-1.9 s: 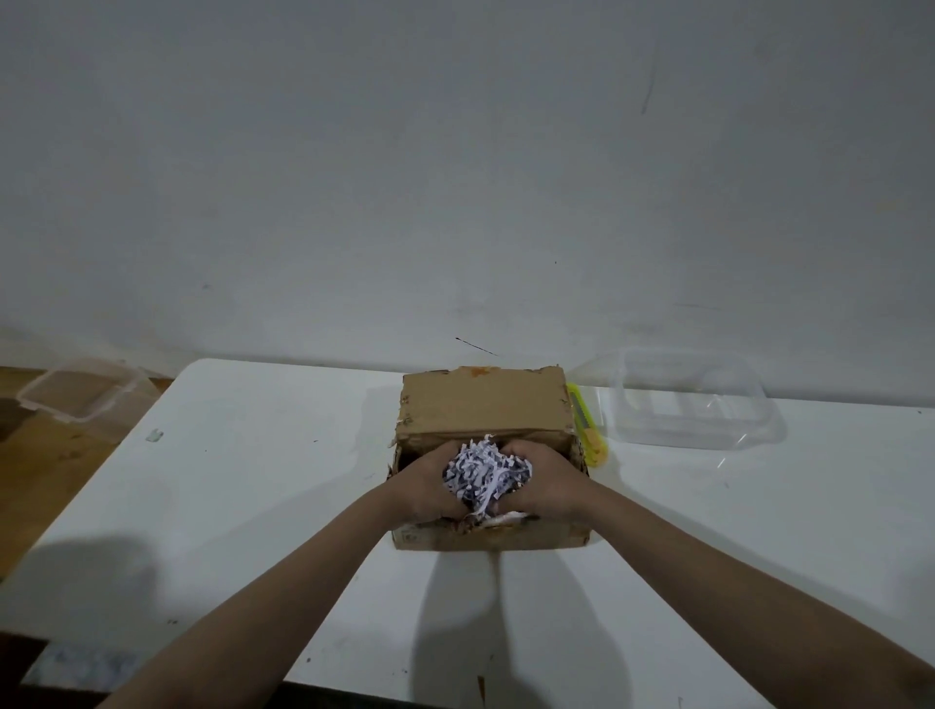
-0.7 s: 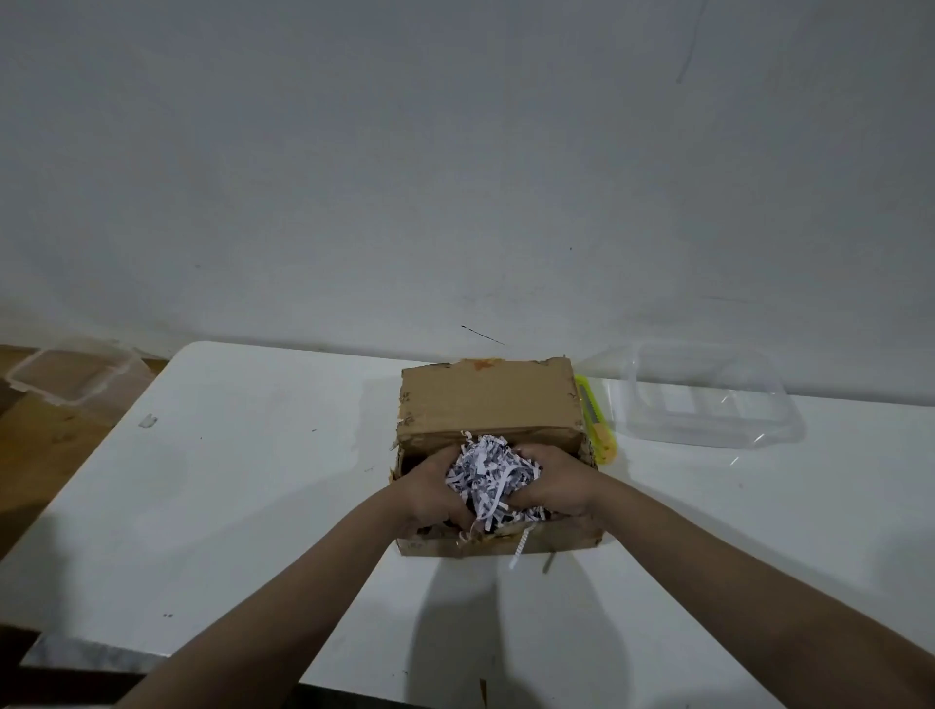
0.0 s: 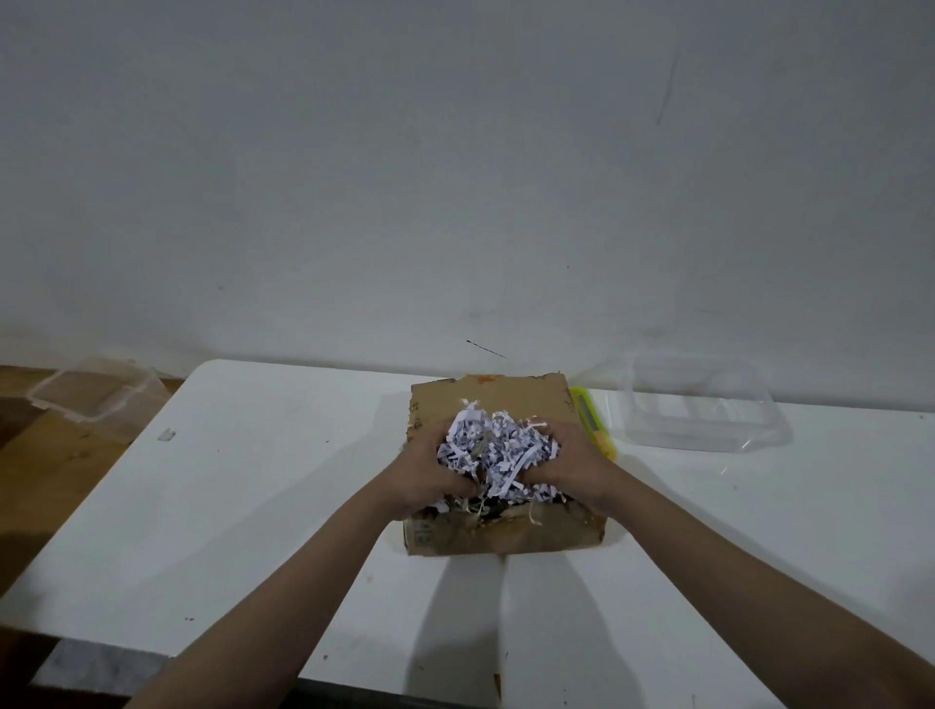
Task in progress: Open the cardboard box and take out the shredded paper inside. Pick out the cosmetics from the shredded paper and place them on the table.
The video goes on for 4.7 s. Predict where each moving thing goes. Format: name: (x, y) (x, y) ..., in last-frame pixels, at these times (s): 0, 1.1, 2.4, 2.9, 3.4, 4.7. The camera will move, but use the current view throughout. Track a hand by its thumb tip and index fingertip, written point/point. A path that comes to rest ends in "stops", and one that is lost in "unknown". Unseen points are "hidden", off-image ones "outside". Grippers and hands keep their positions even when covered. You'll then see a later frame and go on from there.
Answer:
brown cardboard box: (500, 465) (500, 465) (500, 465) (500, 465) (500, 465) (469, 469)
bunch of white shredded paper: (497, 458) (667, 387) (736, 534) (719, 504) stops
left hand: (478, 495)/(483, 425) (648, 426)/(669, 369) (753, 573)/(754, 495) (750, 506)/(762, 474) (695, 480)/(680, 435) (443, 515)/(434, 430)
right hand: (514, 484)/(508, 437) (710, 418)/(697, 379) (803, 580)/(790, 472) (848, 496)/(802, 457) (736, 466)/(731, 435) (510, 501)/(504, 469)

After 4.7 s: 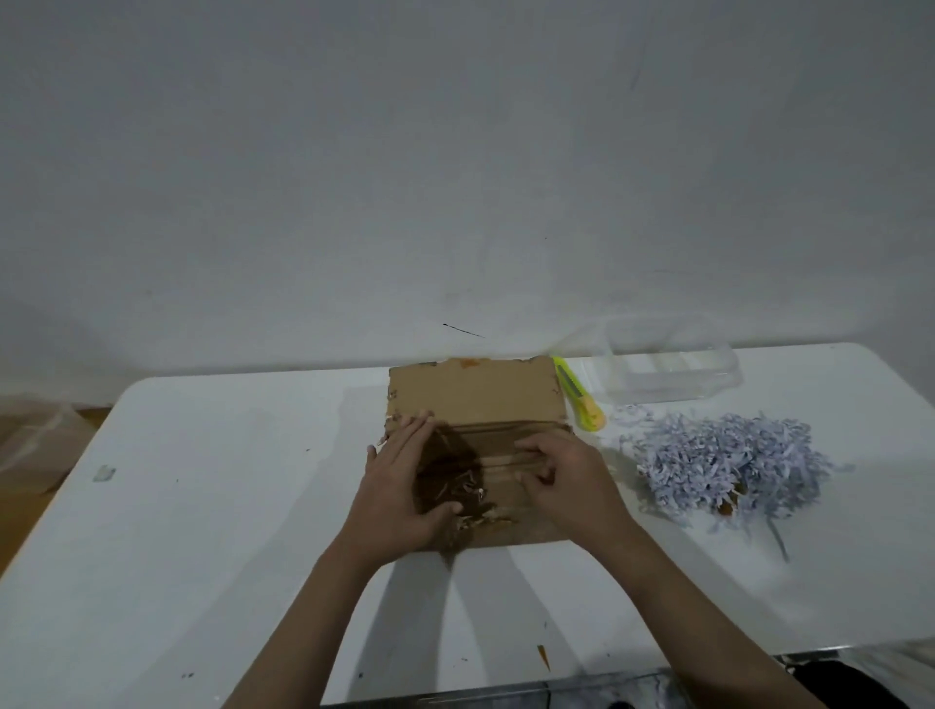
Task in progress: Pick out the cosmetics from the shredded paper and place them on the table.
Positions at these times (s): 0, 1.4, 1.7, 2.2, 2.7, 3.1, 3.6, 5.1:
brown cardboard box: (479, 450) (477, 435) (477, 438) (474, 439) (477, 436) (476, 438) (473, 444) (511, 445)
left hand: (463, 501)/(436, 416) (465, 515)/(372, 421) (465, 515)/(373, 419) (465, 517)/(374, 420) (464, 514)/(374, 421) (464, 517)/(373, 423) (467, 519)/(378, 416) (497, 527)/(424, 414)
right hand: (525, 475)/(513, 445) (430, 488)/(423, 499) (442, 476)/(424, 473) (442, 494)/(425, 464) (427, 488)/(415, 489) (424, 477)/(411, 478) (480, 431)/(479, 433) (462, 476)/(450, 465)

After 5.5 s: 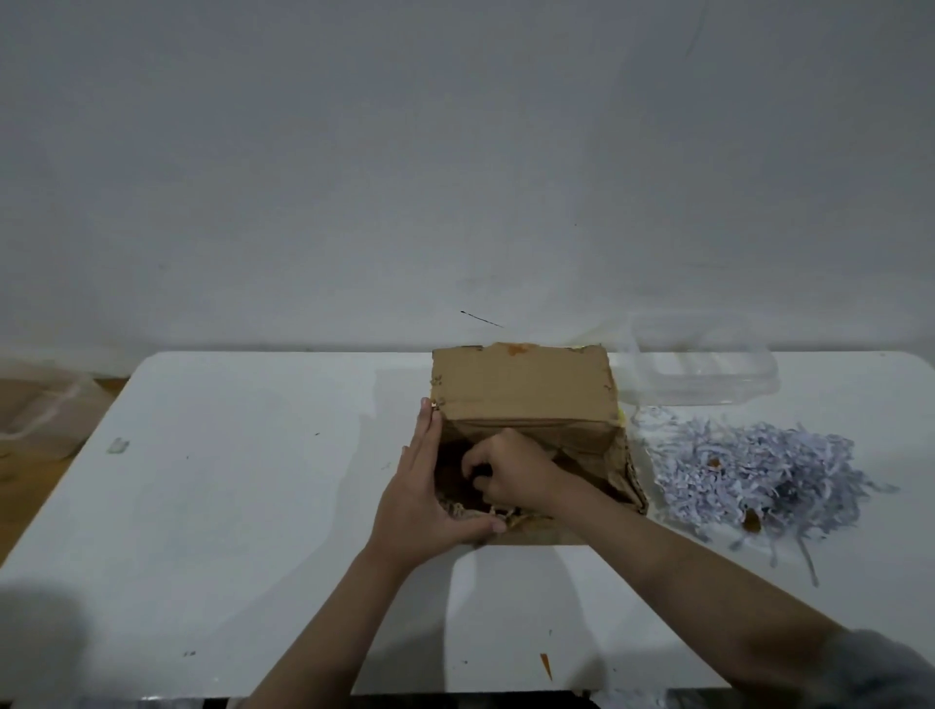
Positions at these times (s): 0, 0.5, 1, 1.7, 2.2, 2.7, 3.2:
brown cardboard box: (532, 443) (531, 451) (521, 452) (515, 494) (538, 499) (523, 492) (520, 496)
left hand: (508, 522)/(437, 405) (509, 526)/(439, 405) (519, 520)/(433, 423) (515, 527)/(492, 436) (531, 544)/(519, 468) (509, 525)/(489, 435) (483, 525)/(426, 486)
right hand: (481, 481)/(468, 486) (516, 453)/(509, 457) (668, 465)/(655, 461) (586, 445)/(577, 404) (596, 439)/(579, 411) (574, 437)/(580, 384) (591, 479)/(597, 442)

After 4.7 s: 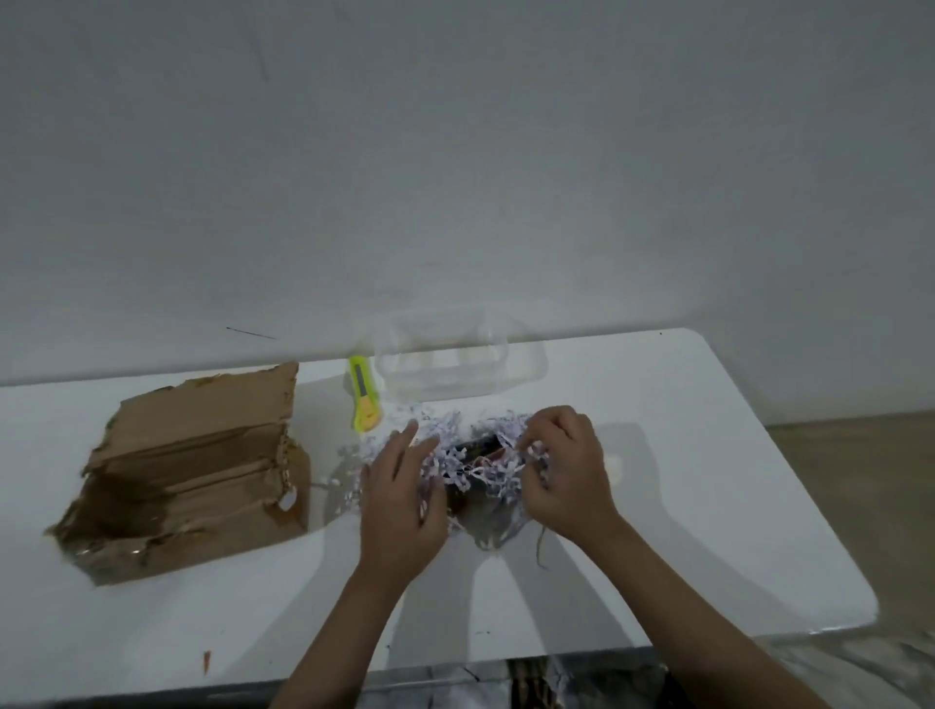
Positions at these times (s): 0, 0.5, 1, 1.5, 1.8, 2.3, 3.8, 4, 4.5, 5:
bunch of white shredded paper: (470, 465) (467, 485) (469, 484) (469, 486) (474, 482) (479, 479) (471, 483) (474, 480) stops
gold cosmetic box with mint green tube: hidden (493, 458) (488, 461) (487, 460) (496, 418) (497, 399) (577, 391) stops
black cosmetic pen with small green item: (482, 446) (482, 446) (482, 446) (482, 446) (482, 446) (482, 446) (476, 429) (472, 425) (573, 363) (622, 386)
left hand: (438, 473)/(438, 439) (457, 491)/(439, 452) (424, 494)/(409, 457) (427, 498)/(419, 461) (426, 499)/(417, 462) (430, 497)/(420, 464) (427, 493)/(417, 459) (426, 493)/(417, 459) (425, 494)/(419, 460) (435, 506)/(411, 461)
right hand: (531, 458)/(521, 446) (527, 456)/(524, 449) (498, 442)/(487, 442) (496, 451)/(492, 443) (515, 406)/(504, 392) (523, 390)/(512, 378) (481, 425)/(463, 413) (475, 413)/(454, 396) (580, 371)/(584, 357) (622, 392)/(641, 371)

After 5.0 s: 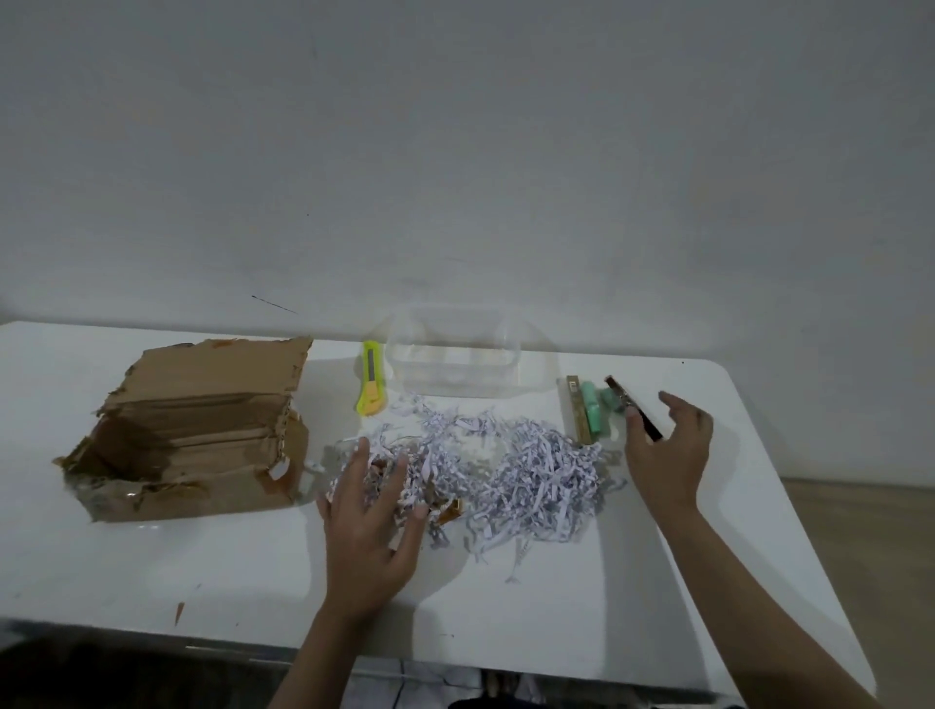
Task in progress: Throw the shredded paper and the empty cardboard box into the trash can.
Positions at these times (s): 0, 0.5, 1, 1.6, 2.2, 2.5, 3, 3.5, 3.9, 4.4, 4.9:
bunch of white shredded paper: (470, 479) (466, 478) (459, 472) (459, 494) (472, 471) (549, 502) outside outside outside outside outside
brown tape scrap with paper bits: (447, 512) (452, 515) (443, 515) hidden hidden hidden (448, 581) stops
left hand: (421, 500)/(404, 452) (439, 439)/(412, 403) (439, 405)/(410, 382) (432, 441)/(450, 424) (439, 432)/(463, 417) (509, 463)/(544, 462) outside outside outside outside outside
right hand: (631, 416)/(655, 397) (482, 481)/(500, 416) (461, 468)/(485, 397) (434, 505)/(443, 417) (461, 450)/(465, 425) (531, 501)/(543, 471) outside outside outside outside outside

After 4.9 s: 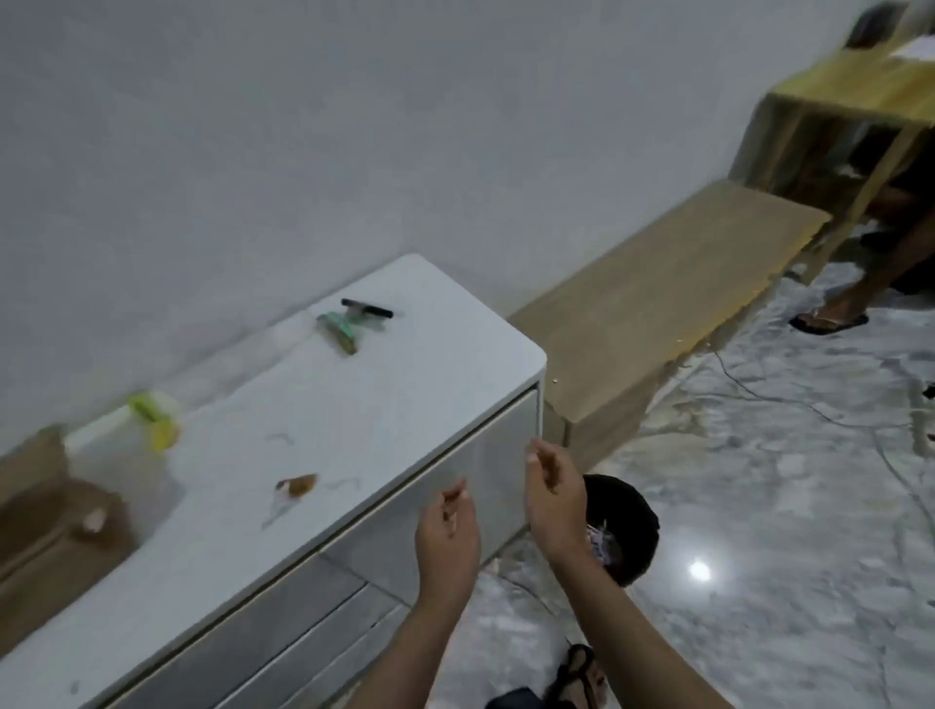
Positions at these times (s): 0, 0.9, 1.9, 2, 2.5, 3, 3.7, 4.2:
brown tape scrap with paper bits: (297, 485) (290, 482) (253, 436) (254, 440) (266, 431) (257, 440) (275, 473) (207, 556)
left hand: (463, 494)/(467, 483) (207, 524)/(199, 510) (209, 513)/(206, 498) (208, 511)/(207, 497) (209, 512)/(208, 499) (213, 514)/(209, 498) (136, 554)/(147, 533) (92, 609)/(116, 591)
right hand: (530, 458)/(527, 446) (235, 515)/(291, 420) (219, 449)/(229, 411) (224, 449)/(227, 419) (243, 437)/(239, 403) (238, 450)/(248, 446) (260, 450)/(276, 413) (167, 597)/(184, 537)

